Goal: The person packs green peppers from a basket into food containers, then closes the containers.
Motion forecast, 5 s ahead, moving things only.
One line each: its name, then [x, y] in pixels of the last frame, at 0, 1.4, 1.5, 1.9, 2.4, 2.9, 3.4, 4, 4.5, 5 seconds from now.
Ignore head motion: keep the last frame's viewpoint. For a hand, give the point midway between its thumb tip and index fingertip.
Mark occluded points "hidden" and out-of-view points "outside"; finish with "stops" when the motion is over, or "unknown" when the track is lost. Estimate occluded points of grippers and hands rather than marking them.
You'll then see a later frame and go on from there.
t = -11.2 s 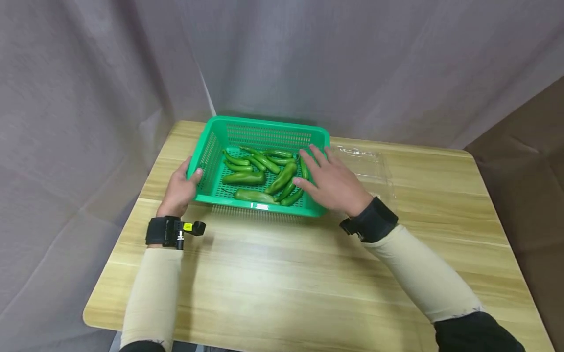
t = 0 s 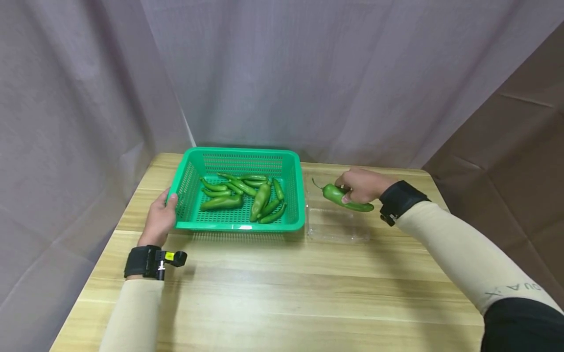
large light green pepper with thin stem: [345, 199] [342, 208] [342, 208] [342, 209] [342, 210] [342, 212] [340, 214] [338, 215] [336, 215] [333, 215]
right hand: [349, 199] [346, 207] [346, 207] [346, 209] [346, 210] [346, 212] [345, 213] [343, 214] stops

